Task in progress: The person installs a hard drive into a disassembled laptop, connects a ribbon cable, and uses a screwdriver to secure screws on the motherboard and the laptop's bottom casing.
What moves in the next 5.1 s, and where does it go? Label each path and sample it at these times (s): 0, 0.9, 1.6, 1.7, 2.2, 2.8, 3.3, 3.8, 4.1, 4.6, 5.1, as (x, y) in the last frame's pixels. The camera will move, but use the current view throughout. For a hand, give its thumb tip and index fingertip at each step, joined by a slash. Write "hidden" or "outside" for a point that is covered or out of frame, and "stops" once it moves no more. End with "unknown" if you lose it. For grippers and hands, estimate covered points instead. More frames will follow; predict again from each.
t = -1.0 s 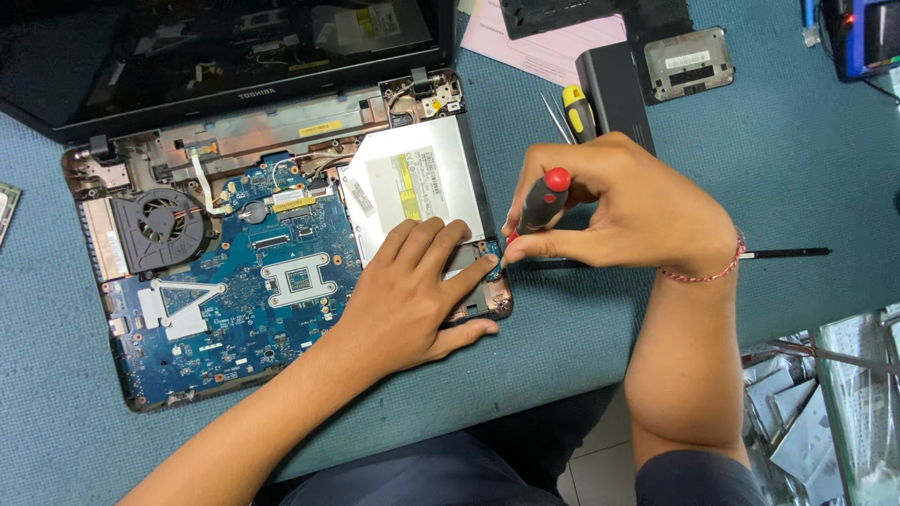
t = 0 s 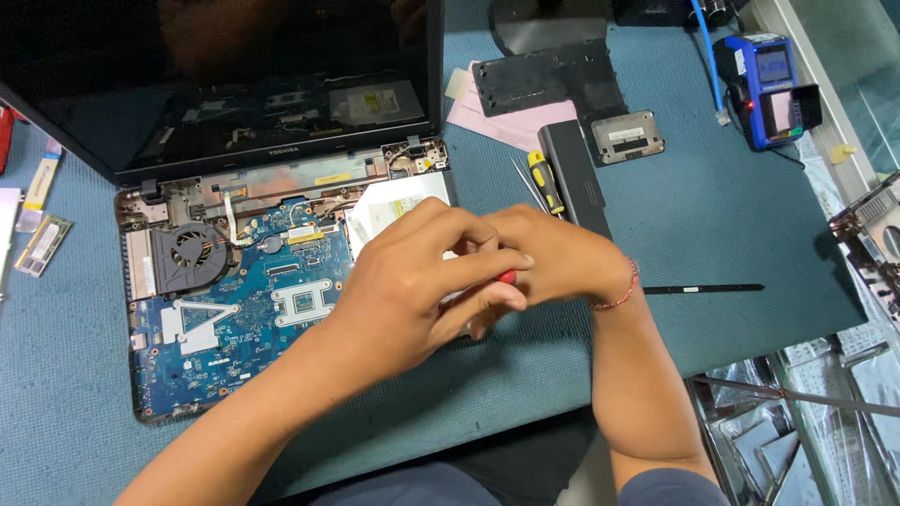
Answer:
red and black screwdriver: (503, 277) (513, 284) (508, 284) (498, 286) (505, 280) (493, 293) (503, 290) (503, 285) (492, 289) (505, 296) (484, 306)
left hand: (519, 290)/(527, 260) (511, 290)/(541, 257) (515, 287)/(532, 267) (527, 303)/(529, 266) (507, 300)/(536, 269) (493, 277)/(522, 280) (524, 319)/(531, 272) (487, 289)/(530, 278) (515, 310)/(523, 280) (524, 317)/(535, 282) (488, 288)/(516, 301)
right hand: (473, 322)/(490, 276) (499, 295)/(495, 293) (499, 304)/(493, 293) (487, 313)/(491, 288) (490, 310)/(491, 292) (473, 327)/(471, 279) (485, 321)/(490, 285) (485, 299)/(498, 283) (471, 321)/(471, 276) (489, 321)/(492, 294) (478, 314)/(485, 302)

